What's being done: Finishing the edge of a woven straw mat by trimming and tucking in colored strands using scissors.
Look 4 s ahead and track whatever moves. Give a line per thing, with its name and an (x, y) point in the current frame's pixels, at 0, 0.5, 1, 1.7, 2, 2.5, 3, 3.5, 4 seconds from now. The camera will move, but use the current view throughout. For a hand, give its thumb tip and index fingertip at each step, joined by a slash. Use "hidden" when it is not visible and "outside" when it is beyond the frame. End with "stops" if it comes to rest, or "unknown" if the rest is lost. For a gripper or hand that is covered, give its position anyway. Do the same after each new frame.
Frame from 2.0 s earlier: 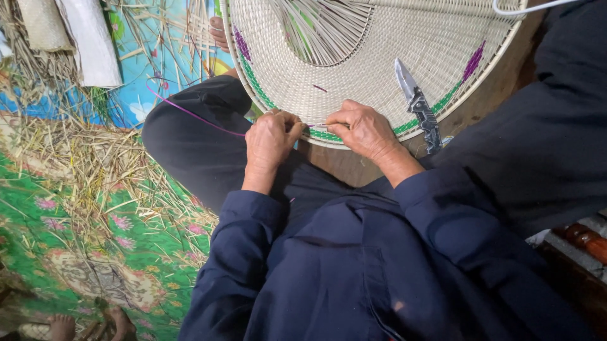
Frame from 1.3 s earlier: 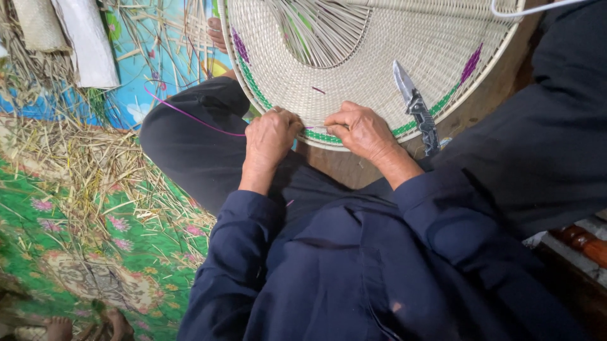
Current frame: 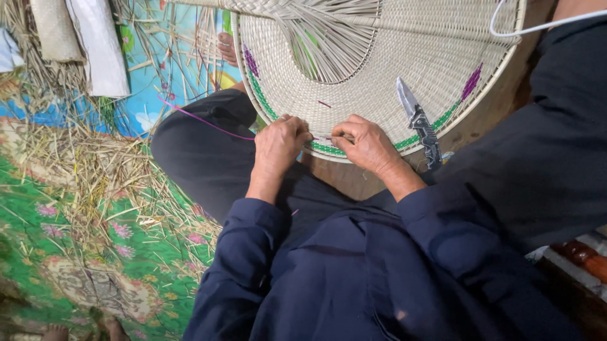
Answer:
long purple straw strand: (224, 131) (227, 133) (230, 130) (237, 123) stops
thin metal needle tool: (328, 138) (329, 137) (333, 138) (339, 131) (341, 128) (345, 123) (341, 136) (336, 137) (334, 136)
left hand: (309, 137)/(301, 136) (308, 136)/(300, 136) (316, 140)/(306, 139) (321, 148)/(323, 131) (327, 148)/(329, 141) (326, 146)/(312, 145) (317, 144)/(307, 145) stops
right hand: (336, 143)/(331, 138) (336, 143)/(335, 138) (336, 143)/(334, 138) (359, 143)/(368, 143) (345, 128)/(346, 131) (349, 128)/(348, 130) (347, 140)/(348, 140) (345, 140)/(344, 141) (343, 139)/(342, 140)

